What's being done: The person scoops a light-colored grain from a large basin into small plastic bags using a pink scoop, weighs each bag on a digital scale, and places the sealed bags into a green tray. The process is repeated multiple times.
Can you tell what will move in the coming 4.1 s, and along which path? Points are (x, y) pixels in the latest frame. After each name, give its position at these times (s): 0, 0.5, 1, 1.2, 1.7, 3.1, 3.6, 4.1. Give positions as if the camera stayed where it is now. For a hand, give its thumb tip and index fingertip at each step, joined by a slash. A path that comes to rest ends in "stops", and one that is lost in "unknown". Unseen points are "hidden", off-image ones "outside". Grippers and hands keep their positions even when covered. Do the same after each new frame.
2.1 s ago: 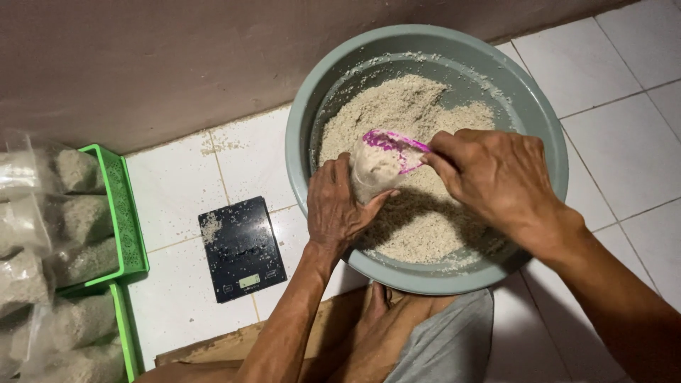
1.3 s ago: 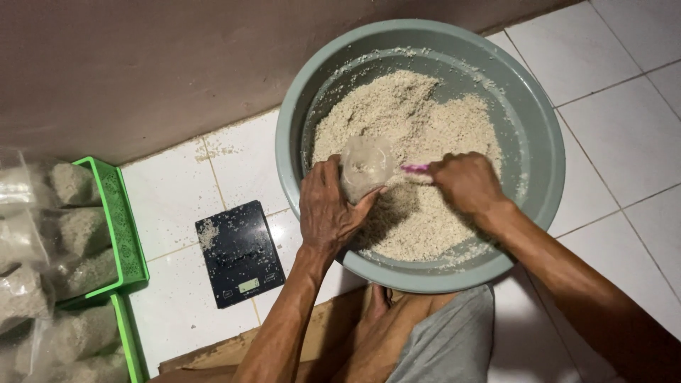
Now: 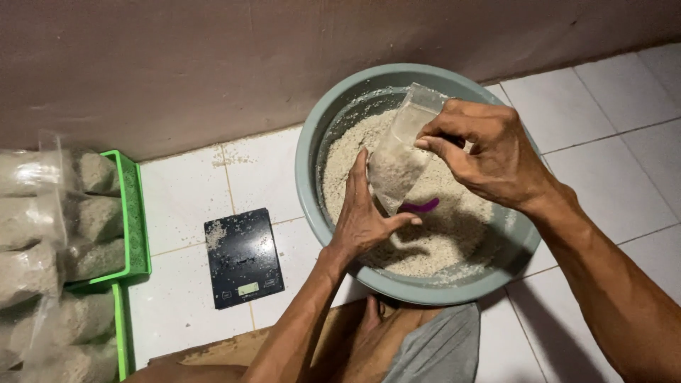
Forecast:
clear zip bag of grain: (402, 154) (413, 159) (411, 164) (416, 175) (416, 183) (416, 187) (416, 175) (400, 173)
left hand: (422, 219)/(365, 146) (425, 213)/(387, 169) (422, 207)/(392, 169) (392, 196)/(370, 170) (381, 171)/(363, 144) (431, 226)/(394, 179) (420, 217)/(387, 181) (406, 206)/(366, 176)
right hand: (417, 142)/(420, 148) (436, 155)/(436, 163) (434, 154)/(429, 165) (443, 158)/(439, 168) (454, 170)/(446, 181) (461, 192)/(469, 181) (451, 202)/(452, 191) (428, 185)/(434, 146)

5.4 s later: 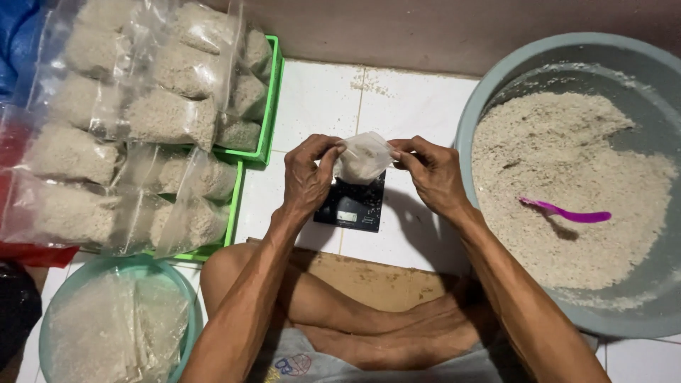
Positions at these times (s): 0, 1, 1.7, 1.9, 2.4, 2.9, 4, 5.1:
pink plastic scoop: (562, 212) (562, 212) (562, 212) (562, 212) (562, 212) (562, 212) (562, 212) (542, 202)
left hand: (338, 141)/(344, 143) (334, 147)/(330, 130) (308, 168)/(305, 155) (291, 181)/(291, 173) (288, 187)/(291, 183) (287, 183)/(291, 179) (293, 179)/(296, 174) (293, 182)/(296, 179)
right hand: (395, 150)/(392, 154) (378, 162)/(388, 140) (384, 179)/(392, 158) (389, 196)/(397, 180) (398, 246)/(401, 235) (396, 250)/(394, 250) (403, 273)/(401, 259) (565, 210)/(570, 221)

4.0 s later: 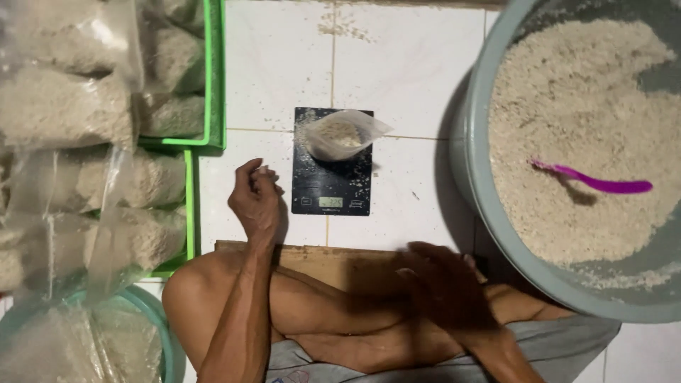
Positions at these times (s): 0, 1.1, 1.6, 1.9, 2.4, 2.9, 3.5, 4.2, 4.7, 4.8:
pink plastic scoop: (588, 181) (568, 166) (628, 134) (579, 118) (601, 116) (475, 89) (400, 105) (388, 126) (408, 120) (410, 116)
right hand: (405, 273)/(400, 254) (591, 177)/(596, 190) (647, 150)/(638, 153) (593, 133)/(581, 138) (602, 126)/(605, 142) (512, 100)/(508, 114) (427, 108)/(427, 109) (420, 133)/(422, 132) (432, 132)/(436, 131) (436, 134)/(440, 133)

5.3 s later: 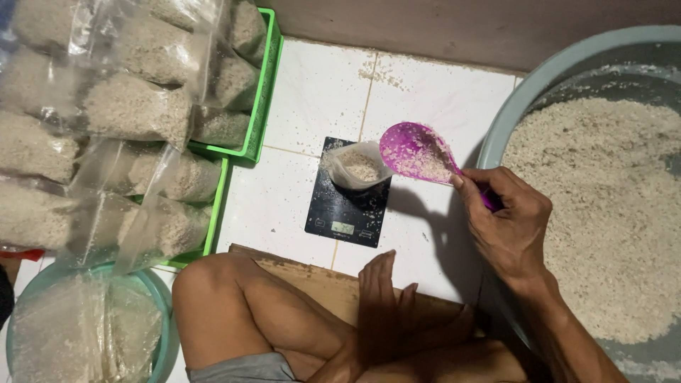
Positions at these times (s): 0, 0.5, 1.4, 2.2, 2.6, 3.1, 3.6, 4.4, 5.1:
pink plastic scoop: (436, 162) (451, 168) (638, 218) (579, 215) (616, 237) stops
clear zip bag of grain: (355, 168) (355, 168) (355, 168) (355, 168) (355, 168) (355, 168) (370, 168) (369, 273) (362, 296)
left hand: (410, 283)/(395, 255) (417, 301)/(421, 275) (523, 360)/(544, 340) (435, 302)/(433, 283) (357, 260)/(354, 239) (315, 179)/(297, 149) (342, 161)/(351, 160) (320, 274)/(339, 282) (307, 285)/(322, 281)
right hand: (459, 178)/(460, 177) (473, 184)/(475, 186) (655, 242)/(649, 236) (588, 239)/(592, 232) (480, 252)/(500, 230) (388, 198)/(417, 172) (394, 184)/(394, 166) (430, 310)/(434, 308) (426, 313)/(417, 309)

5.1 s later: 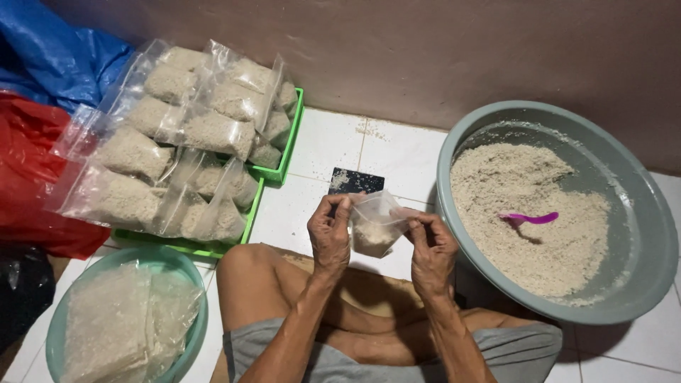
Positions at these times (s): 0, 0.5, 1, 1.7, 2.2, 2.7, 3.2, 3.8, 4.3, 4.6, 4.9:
clear zip bag of grain: (376, 223) (399, 224) (401, 229) (400, 236) (384, 240) (386, 242) (388, 238) (387, 243) stops
left hand: (349, 197)/(356, 198) (357, 220)/(342, 188) (377, 217)/(378, 211) (386, 220)/(387, 226) (379, 221)/(384, 228) (381, 223)/(385, 228) (378, 222)/(382, 227) (382, 227)/(387, 229) (390, 234)/(393, 228) stops
right hand: (415, 216)/(410, 217) (431, 217)/(425, 215) (436, 213)/(430, 213) (423, 237)/(429, 205) (394, 234)/(391, 231) (391, 230)/(393, 230) (401, 234)/(402, 231) (397, 231)/(399, 230) (403, 232)/(406, 232) (410, 233)/(412, 231) (414, 234)/(415, 233)

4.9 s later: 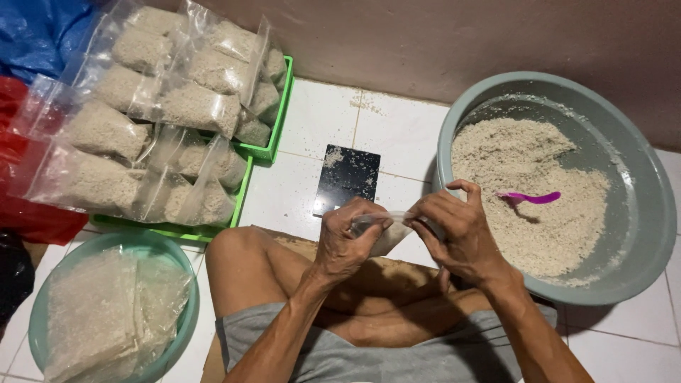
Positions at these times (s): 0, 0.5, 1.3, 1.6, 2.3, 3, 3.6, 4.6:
clear zip bag of grain: (388, 232) (390, 229) (381, 228) (377, 223) (335, 208) (185, 142) (182, 145) (188, 141)
left hand: (385, 221)/(388, 221) (383, 217)/(385, 219) (376, 216)/(377, 212) (368, 215)/(368, 212) (317, 246)/(272, 176) (199, 156)/(193, 164) (172, 136)/(179, 161) (96, 277)/(99, 273)
right hand: (411, 222)/(413, 221) (416, 218)/(417, 218) (396, 217)/(397, 213) (398, 211)/(395, 210) (357, 182)/(356, 179) (330, 180)/(323, 174) (211, 166)/(223, 153) (334, 227)/(336, 224)

